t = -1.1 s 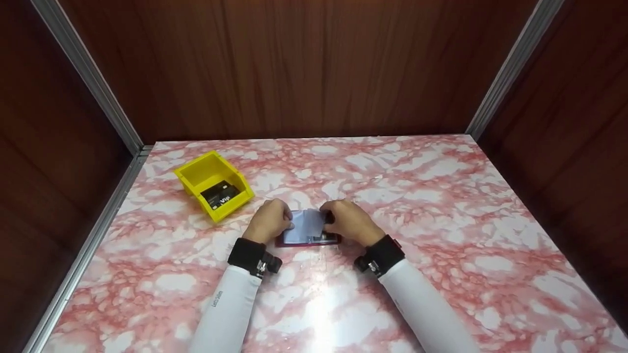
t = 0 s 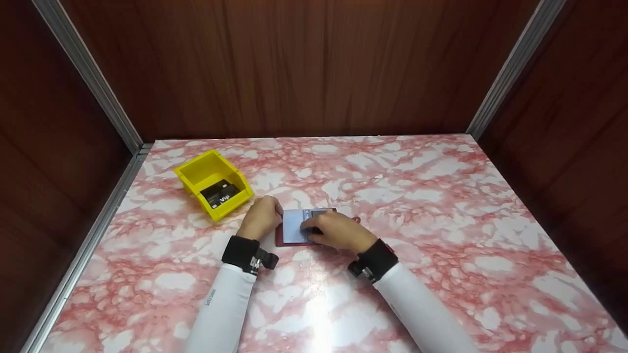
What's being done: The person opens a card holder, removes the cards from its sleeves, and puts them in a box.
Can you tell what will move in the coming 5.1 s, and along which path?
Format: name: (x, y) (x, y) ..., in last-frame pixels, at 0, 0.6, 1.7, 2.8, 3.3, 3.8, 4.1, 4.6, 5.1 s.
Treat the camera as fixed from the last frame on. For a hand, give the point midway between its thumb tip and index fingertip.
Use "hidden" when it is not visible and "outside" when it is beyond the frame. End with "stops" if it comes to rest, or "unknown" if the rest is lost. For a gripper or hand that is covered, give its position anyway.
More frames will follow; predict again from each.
left hand: (285, 215) (287, 212) (315, 218) stops
right hand: (309, 231) (315, 223) (333, 221) (328, 221) stops

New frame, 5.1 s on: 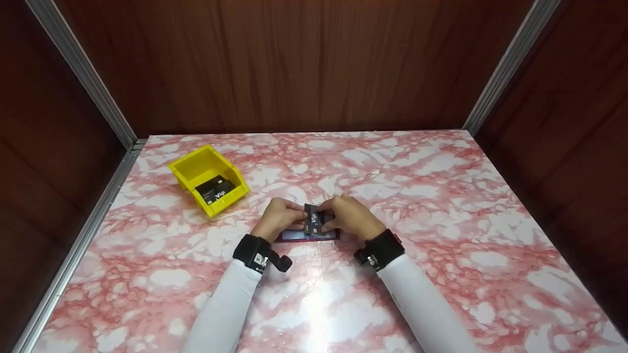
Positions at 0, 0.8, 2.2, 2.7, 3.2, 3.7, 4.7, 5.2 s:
black VIP card: (315, 220) (314, 219) (303, 214) (294, 205) (279, 195) (266, 183) (216, 170) (227, 182)
left hand: (312, 211) (314, 212) (304, 206) (294, 199) (281, 185) (267, 172) (218, 163) (222, 179)

